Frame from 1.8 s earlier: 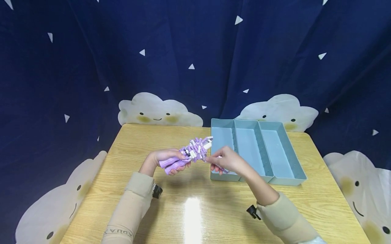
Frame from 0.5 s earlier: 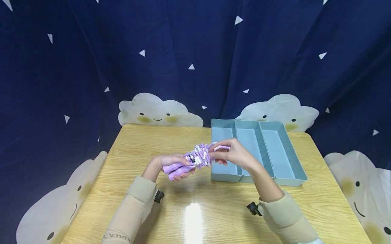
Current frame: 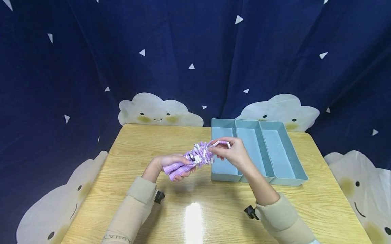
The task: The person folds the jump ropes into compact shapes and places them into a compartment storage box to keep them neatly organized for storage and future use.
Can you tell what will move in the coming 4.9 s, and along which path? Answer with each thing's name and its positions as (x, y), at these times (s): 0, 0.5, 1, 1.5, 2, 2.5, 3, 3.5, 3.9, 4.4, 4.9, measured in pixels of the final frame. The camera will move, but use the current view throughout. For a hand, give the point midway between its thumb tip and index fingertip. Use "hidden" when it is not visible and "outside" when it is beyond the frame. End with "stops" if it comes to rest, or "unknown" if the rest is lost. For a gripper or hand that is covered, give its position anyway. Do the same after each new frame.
right hand: (211, 147) (212, 144) (214, 143) (218, 140) (220, 138) (218, 140) (218, 140) (216, 140) (215, 144) stops

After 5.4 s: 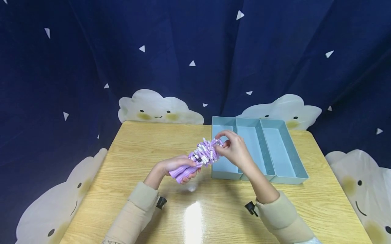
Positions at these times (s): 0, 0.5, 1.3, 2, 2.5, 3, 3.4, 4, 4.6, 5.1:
left hand: (198, 169) (198, 169) (197, 169) (198, 169) (197, 169) (198, 171) (198, 172) (198, 175) (197, 174) (197, 177)

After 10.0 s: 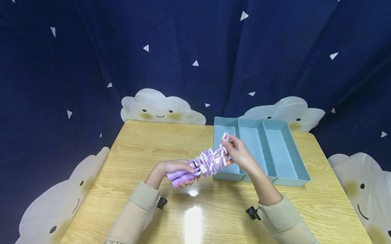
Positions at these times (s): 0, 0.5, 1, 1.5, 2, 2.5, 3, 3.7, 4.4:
right hand: (223, 142) (226, 144) (219, 146) (220, 150) (220, 150) (220, 149) (220, 146) (219, 149) (220, 153)

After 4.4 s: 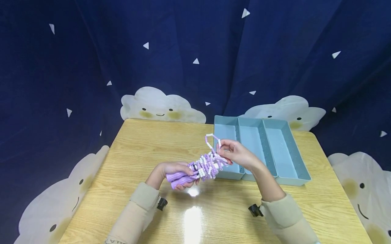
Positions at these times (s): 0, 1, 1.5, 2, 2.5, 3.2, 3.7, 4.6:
purple and white beaded jump rope: (197, 167) (197, 168) (198, 166) (198, 163) (203, 155) (210, 147) (215, 142) (224, 142)
left hand: (197, 179) (197, 180) (197, 178) (198, 174) (204, 164) (214, 153) (220, 148) (230, 146)
right hand: (220, 152) (216, 149) (216, 147) (222, 141) (236, 135) (242, 141) (243, 147) (243, 151)

